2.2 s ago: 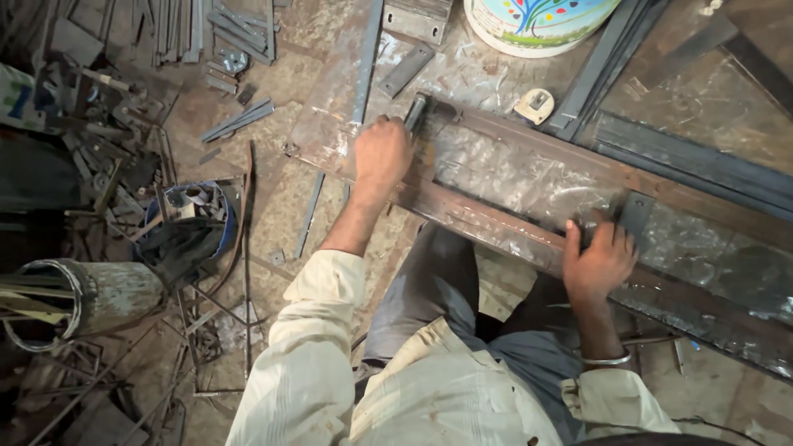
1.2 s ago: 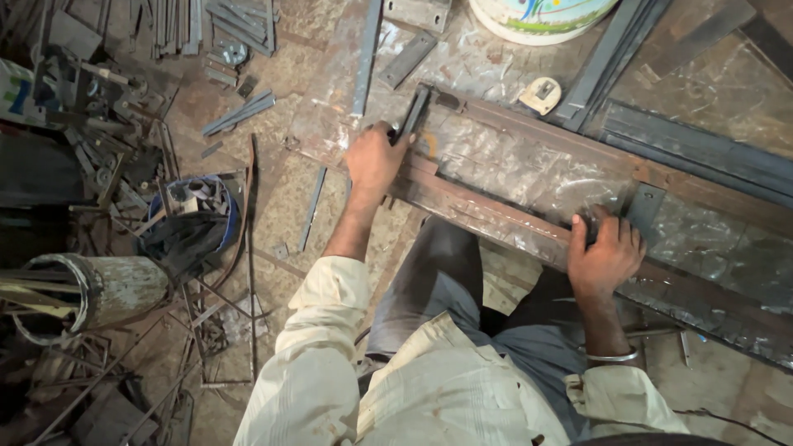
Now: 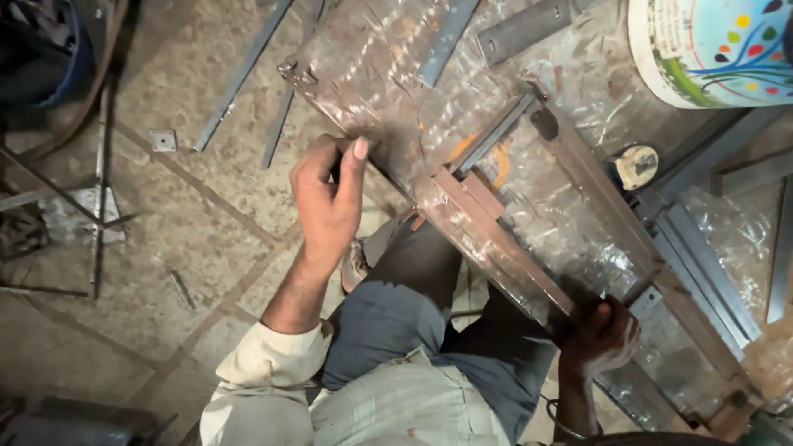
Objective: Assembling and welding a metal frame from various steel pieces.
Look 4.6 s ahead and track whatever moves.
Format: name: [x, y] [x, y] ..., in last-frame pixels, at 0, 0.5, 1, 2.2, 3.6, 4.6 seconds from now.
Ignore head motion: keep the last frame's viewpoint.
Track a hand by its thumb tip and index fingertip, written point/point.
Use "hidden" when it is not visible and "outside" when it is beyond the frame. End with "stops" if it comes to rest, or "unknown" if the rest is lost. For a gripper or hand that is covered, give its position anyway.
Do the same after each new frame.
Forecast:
long flat grey steel strip: [716, 270] [716, 270] [716, 270] [716, 270] outside outside
long flat grey steel strip: hidden hidden hidden hidden [743, 332] [759, 321]
left hand: [361, 143]/[351, 162] [454, 162]/[435, 138] [465, 150]/[443, 137] [492, 153]/[468, 140] [495, 156]/[475, 141] [498, 156]/[476, 142]
right hand: [606, 301]/[609, 299] [601, 302]/[600, 299] [597, 297]/[604, 296] [618, 326]/[633, 322] [769, 315]/outside [733, 321]/[768, 306]

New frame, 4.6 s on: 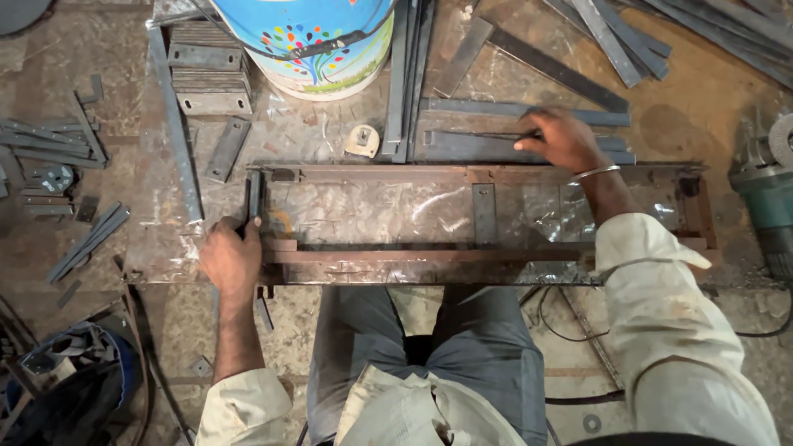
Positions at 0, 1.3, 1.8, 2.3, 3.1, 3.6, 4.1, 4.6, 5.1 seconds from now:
long flat grey steel strip: [525, 136] hidden hidden [513, 89] [514, 99] [471, 84] [407, 181] [350, 162] [340, 161]
left hand: [256, 220]/[239, 225] [234, 221]/[225, 218] [250, 216]/[247, 215] [254, 186]/[237, 193] [252, 187]/[237, 194] [244, 196]/[229, 201] [239, 203]/[223, 208] stops

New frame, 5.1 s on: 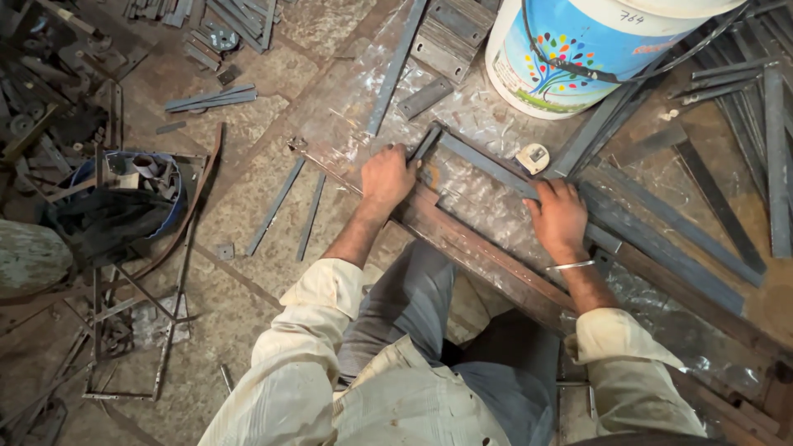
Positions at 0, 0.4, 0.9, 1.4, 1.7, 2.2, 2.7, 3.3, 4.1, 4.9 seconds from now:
left hand: [418, 164]/[402, 157] [419, 164]/[402, 157] [418, 163]/[403, 158] [415, 157]/[398, 152] [418, 156]/[400, 151] [418, 159]/[400, 153] [415, 161]/[398, 156] [417, 162]/[402, 156] [422, 159]/[404, 153] [528, 202]/[530, 193]
right hand: [524, 204]/[533, 185] [529, 197]/[531, 192] [527, 199]/[531, 190] [540, 216]/[556, 202] [611, 248]/[630, 243] [601, 248]/[618, 248] [563, 226]/[588, 209] [560, 223]/[564, 206] [558, 221]/[564, 206] [549, 220]/[556, 209]

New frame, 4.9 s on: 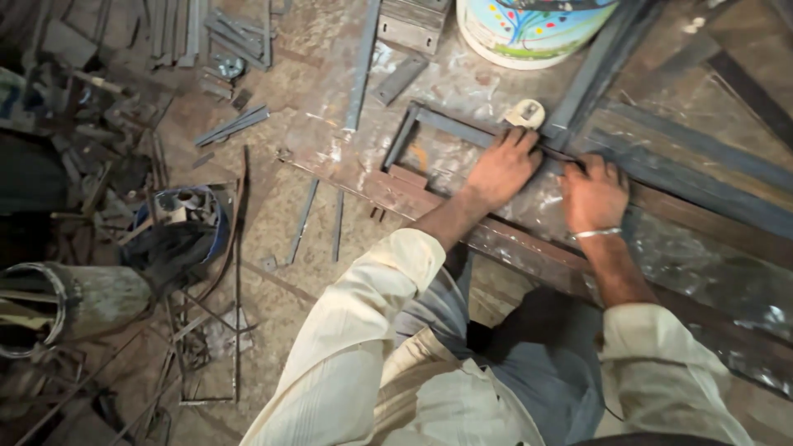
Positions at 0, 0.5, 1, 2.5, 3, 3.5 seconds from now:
long flat grey steel strip: [508, 151] [507, 136] [505, 133] [523, 146] [530, 159] [518, 157]
right hand: [559, 181]/[565, 168] [555, 171]/[563, 162] [555, 162]/[559, 157] unknown

